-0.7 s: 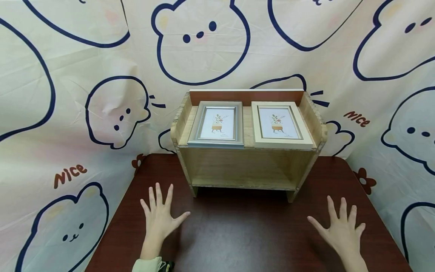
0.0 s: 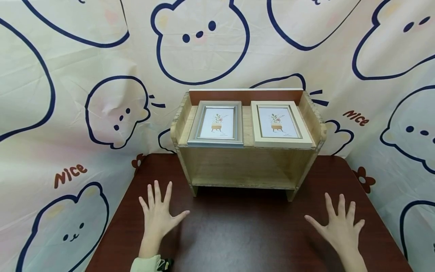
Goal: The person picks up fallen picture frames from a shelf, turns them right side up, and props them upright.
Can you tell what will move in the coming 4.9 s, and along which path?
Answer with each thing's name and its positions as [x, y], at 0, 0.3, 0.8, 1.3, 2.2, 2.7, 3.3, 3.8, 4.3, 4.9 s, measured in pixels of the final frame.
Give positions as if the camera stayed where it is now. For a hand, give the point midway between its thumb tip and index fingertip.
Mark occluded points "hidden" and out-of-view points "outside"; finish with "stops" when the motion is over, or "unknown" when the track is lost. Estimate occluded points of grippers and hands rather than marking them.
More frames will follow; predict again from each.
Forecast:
right hand: [313, 204] [314, 203] [311, 192] [291, 166] [250, 119] [237, 111] [228, 113] [231, 117] [235, 116] [237, 113]

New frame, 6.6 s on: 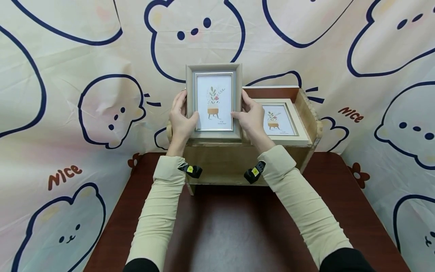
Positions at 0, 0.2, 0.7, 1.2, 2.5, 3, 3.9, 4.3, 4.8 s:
right hand: [232, 101] [233, 100] [233, 100] [232, 97] [230, 93] [230, 74] [223, 59] stops

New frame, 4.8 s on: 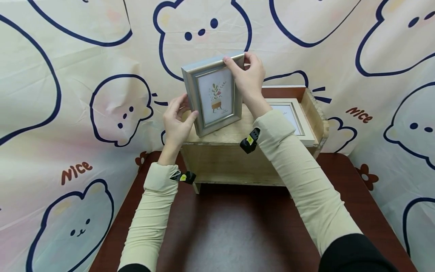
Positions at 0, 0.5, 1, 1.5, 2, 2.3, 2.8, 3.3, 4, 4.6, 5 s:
left hand: [188, 102] [190, 103] [188, 102] [191, 105] [193, 105] [196, 106] [201, 106] [207, 105] stops
right hand: [227, 57] [227, 55] [219, 57] [208, 67] [205, 68] [205, 67] [208, 66] [214, 65] [214, 69] stops

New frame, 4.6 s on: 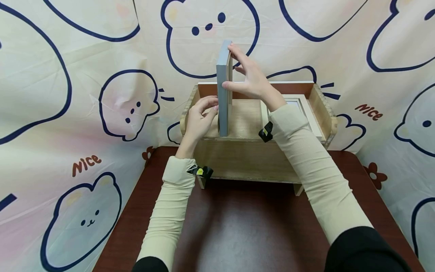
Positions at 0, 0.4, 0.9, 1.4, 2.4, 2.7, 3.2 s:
silver-gray picture frame: [225, 89] [226, 88] [226, 89] [224, 89] [211, 91] stops
left hand: [214, 104] [216, 102] [217, 106] [206, 107] [193, 110] stops
right hand: [221, 65] [223, 64] [223, 65] [220, 65] [195, 68] [190, 69] [190, 66]

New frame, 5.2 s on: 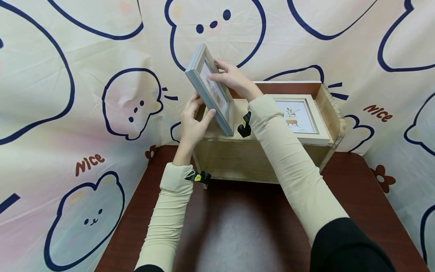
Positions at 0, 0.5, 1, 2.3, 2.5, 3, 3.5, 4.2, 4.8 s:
silver-gray picture frame: [213, 91] [213, 90] [214, 90] [219, 90] [219, 90] [220, 90] [220, 91] [222, 89] [226, 89]
right hand: [203, 66] [208, 72] [212, 73] [221, 71] [223, 71] [224, 71] [224, 73] [229, 73] [236, 75]

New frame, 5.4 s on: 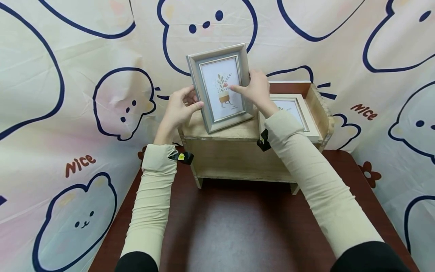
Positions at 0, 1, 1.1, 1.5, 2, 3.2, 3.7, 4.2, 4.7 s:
left hand: [197, 95] [190, 89] [189, 88] [188, 87] [187, 90] [262, 103] [261, 115] stops
right hand: [234, 82] [242, 86] [242, 87] [241, 88] [244, 95] [294, 93] [293, 99] [296, 100] [301, 98]

